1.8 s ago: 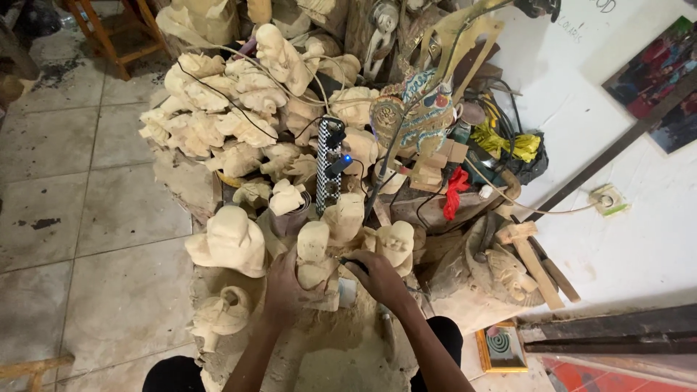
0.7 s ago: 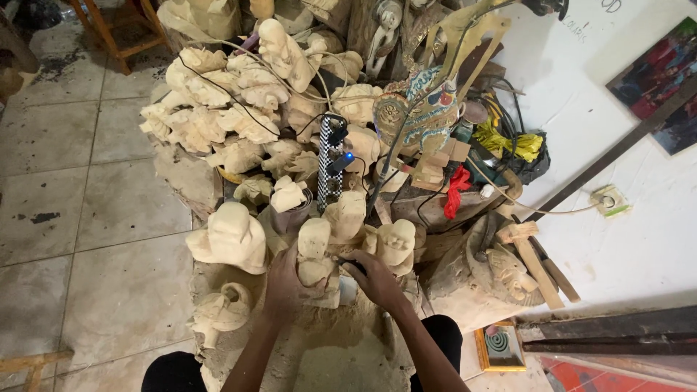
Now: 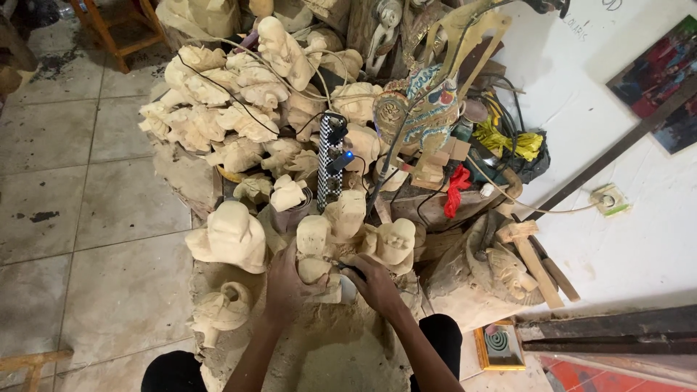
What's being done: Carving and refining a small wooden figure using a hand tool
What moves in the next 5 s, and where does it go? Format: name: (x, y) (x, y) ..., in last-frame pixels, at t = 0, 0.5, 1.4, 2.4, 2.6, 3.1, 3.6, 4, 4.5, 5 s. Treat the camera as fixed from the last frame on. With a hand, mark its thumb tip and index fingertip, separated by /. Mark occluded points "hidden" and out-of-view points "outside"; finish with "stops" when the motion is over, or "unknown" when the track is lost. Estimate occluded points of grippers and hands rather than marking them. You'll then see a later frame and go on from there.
small carved wooden figure: (315, 255) (316, 251) (312, 243) (306, 246) (299, 246) (297, 245) (305, 243) (305, 243) (306, 240) (310, 239)
left hand: (329, 276)/(296, 233) (327, 277)/(298, 231) (331, 270)/(293, 227) (316, 246)/(289, 229) (307, 239)/(276, 234) (299, 240)/(275, 231) (334, 269)/(308, 227) (325, 289)/(315, 237) (295, 280)/(313, 238) (293, 282)/(317, 240)

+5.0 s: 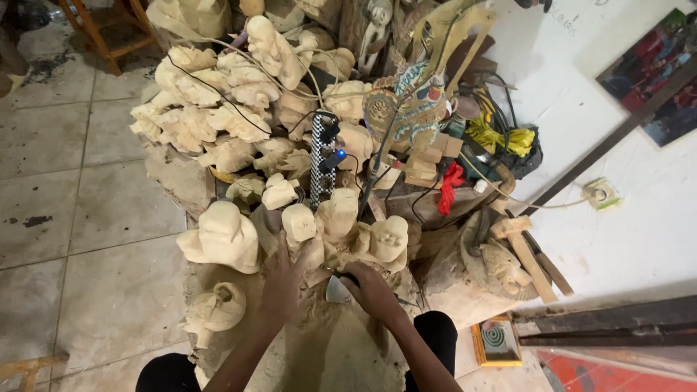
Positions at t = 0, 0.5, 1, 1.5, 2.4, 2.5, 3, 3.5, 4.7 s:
left hand: (287, 282)/(310, 239) (291, 284)/(314, 240) (290, 284)/(313, 240) (293, 288)/(312, 241) (287, 281)/(312, 240) (289, 283)/(312, 240) (300, 289)/(313, 241) (296, 283)/(312, 240) (295, 285)/(304, 244)
right hand: (337, 278)/(339, 278) (346, 275)/(349, 277) (348, 273)/(351, 269) (341, 283)/(344, 275) (341, 280)/(345, 282) (342, 279)/(347, 282) (343, 280)/(346, 276) (335, 287)/(337, 286) (345, 290)/(347, 260)

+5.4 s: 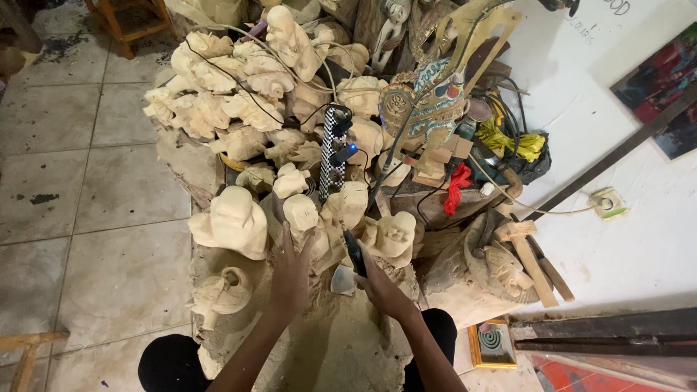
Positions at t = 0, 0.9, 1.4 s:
black rotary carving tool: (355, 254) (354, 267) (352, 271)
right hand: (354, 277)/(359, 241) (352, 275)/(351, 259) (348, 277)/(348, 272)

